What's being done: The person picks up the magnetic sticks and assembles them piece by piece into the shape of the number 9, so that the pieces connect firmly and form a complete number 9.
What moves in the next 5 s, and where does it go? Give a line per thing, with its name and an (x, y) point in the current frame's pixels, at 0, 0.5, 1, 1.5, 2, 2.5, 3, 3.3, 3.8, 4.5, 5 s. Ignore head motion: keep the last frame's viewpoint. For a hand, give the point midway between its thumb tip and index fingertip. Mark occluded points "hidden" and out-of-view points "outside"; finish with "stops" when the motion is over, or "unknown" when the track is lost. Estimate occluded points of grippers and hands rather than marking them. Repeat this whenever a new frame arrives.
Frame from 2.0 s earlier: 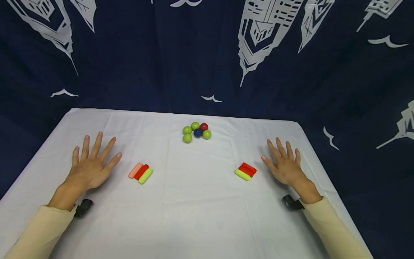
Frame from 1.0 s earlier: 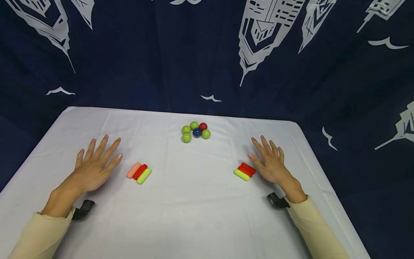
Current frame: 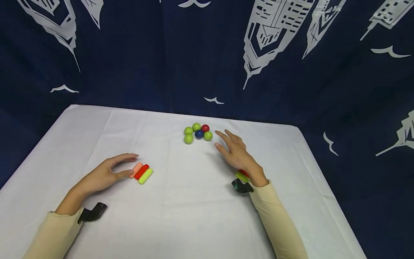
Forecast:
green magnetic ball: (208, 136) (208, 136) (208, 136) (212, 144) (216, 156) (217, 162) stops
pink magnetic stick: (136, 170) (136, 170) (136, 170) (136, 170) (136, 170) (136, 169) (137, 168) (137, 168) (134, 162) (183, 154) (203, 156)
left hand: (141, 165) (141, 168) (141, 169) (142, 170) (143, 170) (142, 170) (139, 171) (138, 170) (137, 165) (188, 156) (207, 157)
right hand: (220, 138) (212, 135) (211, 136) (213, 144) (216, 156) (218, 164) stops

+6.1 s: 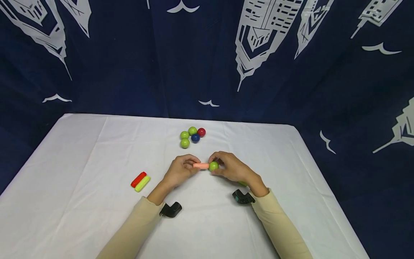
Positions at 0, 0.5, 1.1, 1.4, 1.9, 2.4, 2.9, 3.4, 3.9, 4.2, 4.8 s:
green magnetic ball: (185, 144) (185, 144) (185, 144) (185, 144) (185, 144) (185, 143) (186, 146) (188, 150) (187, 157) (187, 161) (189, 163)
left hand: (204, 166) (204, 167) (203, 164) (195, 155) (190, 142) (191, 141) (191, 145) (194, 149) (193, 157) (193, 161) (195, 163)

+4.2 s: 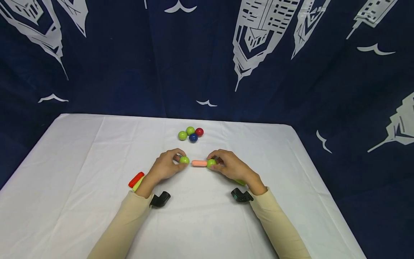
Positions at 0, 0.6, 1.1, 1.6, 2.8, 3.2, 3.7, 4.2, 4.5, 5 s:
red magnetic stick: (136, 180) (136, 180) (136, 180) hidden (138, 179) (138, 178) (140, 171) (146, 162) (155, 166) (167, 173)
left hand: (191, 161) (193, 163) (189, 161) (171, 163) (147, 176) (147, 176) (149, 169) (153, 160) (163, 163) (176, 169)

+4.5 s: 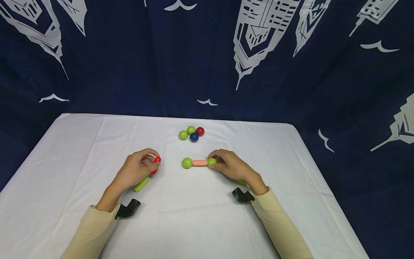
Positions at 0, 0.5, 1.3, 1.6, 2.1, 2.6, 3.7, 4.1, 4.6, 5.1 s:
red magnetic stick: (156, 165) (168, 173) (179, 178) (186, 177) stops
red magnetic ball: (200, 132) (200, 132) (200, 132) (200, 132) (200, 132) (200, 132) (200, 132) (203, 137) (212, 144) (200, 173)
left hand: (164, 163) (176, 169) (185, 167) (191, 165) stops
right hand: (214, 163) (213, 162) (214, 162) (213, 162) (213, 162) (213, 162) (206, 132) (207, 137) (214, 146) (203, 176)

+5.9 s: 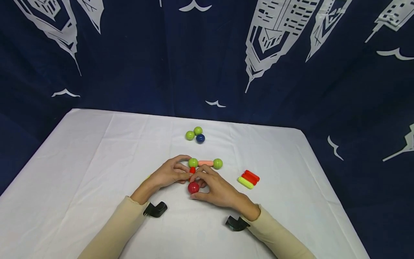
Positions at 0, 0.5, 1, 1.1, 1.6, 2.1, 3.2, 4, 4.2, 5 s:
yellow-green magnetic stick: (245, 183) (245, 183) (245, 183) (245, 183) (245, 183) (244, 181) (230, 181) (209, 186) (206, 185) (205, 185)
left hand: (195, 167) (196, 166) (200, 180) (200, 182) (200, 184) (200, 182) (200, 181) (200, 181) (200, 181) (201, 187)
right hand: (195, 190) (196, 189) (207, 185) (213, 184) (245, 179) (247, 183) (227, 181) (212, 188) (210, 188) (212, 175)

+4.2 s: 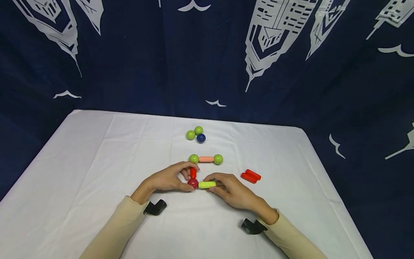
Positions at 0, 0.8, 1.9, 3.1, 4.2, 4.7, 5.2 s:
blue magnetic ball: (201, 138) (201, 138) (201, 139) (226, 157) (220, 183) stops
right hand: (210, 187) (212, 174) (206, 141) (225, 159) (221, 184) (222, 184) (246, 170)

